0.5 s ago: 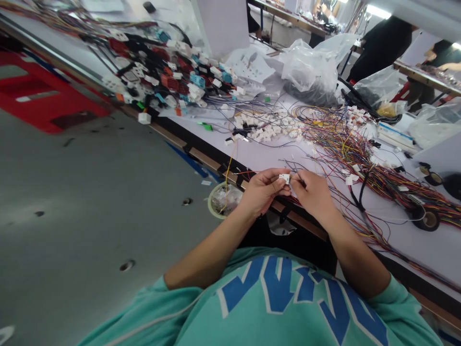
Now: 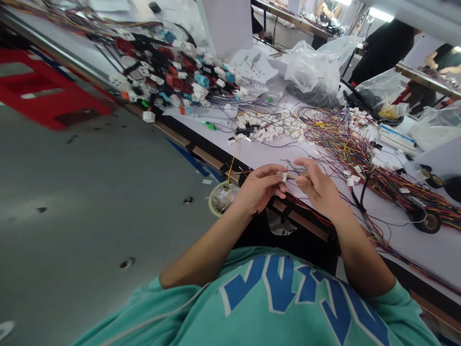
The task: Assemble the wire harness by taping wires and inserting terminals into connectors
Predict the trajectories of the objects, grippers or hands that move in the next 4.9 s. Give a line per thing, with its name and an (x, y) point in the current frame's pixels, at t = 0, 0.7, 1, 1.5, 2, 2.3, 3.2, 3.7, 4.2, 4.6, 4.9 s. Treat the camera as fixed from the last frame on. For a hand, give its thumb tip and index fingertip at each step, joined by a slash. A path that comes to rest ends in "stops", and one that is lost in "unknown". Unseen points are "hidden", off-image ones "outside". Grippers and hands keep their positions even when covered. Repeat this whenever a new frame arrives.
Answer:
small white connector with colored wires: (284, 177) (286, 175) (288, 177) (289, 180) (289, 181) (289, 181) (299, 152) (393, 104) outside (313, 144) (276, 173)
left hand: (289, 177)/(287, 172) (291, 179)/(290, 171) (293, 178)/(290, 172) (294, 178)/(289, 177) (294, 180)/(289, 180) (293, 179)/(289, 178) (304, 158)/(306, 153) (311, 212)/(313, 195) (315, 190)/(312, 185) (284, 175)/(293, 168) (291, 172)/(296, 181)
right hand: (295, 176)/(290, 167) (305, 179)/(304, 189) (304, 180)/(302, 190) (296, 182)/(295, 191) (293, 184)/(291, 191) (297, 183)/(295, 189) (310, 174)/(307, 184) (384, 181)/(371, 184) (413, 200)/(390, 207) (325, 195)/(317, 202) (308, 213)/(306, 216)

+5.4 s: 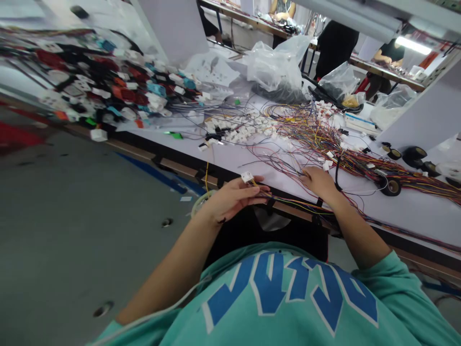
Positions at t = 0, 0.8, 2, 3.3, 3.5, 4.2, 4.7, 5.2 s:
small white connector with colored wires: (247, 178) hidden hidden hidden hidden hidden hidden (242, 203)
bunch of thin colored wires: (299, 176) (307, 176) (317, 186) (298, 179) (297, 178) (301, 179) (301, 178) (294, 175)
left hand: (262, 188)/(263, 180) (293, 149)/(292, 152) (266, 154)/(267, 164) (268, 193)/(262, 198) (266, 197)/(260, 203) (266, 195)/(260, 201) (265, 197)/(260, 202) (256, 166)/(256, 165)
right hand: (301, 176)/(302, 179) (316, 179)/(314, 185) (384, 151)/(366, 155) (310, 188)/(306, 191) (308, 187)/(305, 189) (315, 187)/(310, 188) (316, 184)/(312, 185) (311, 187)/(308, 187)

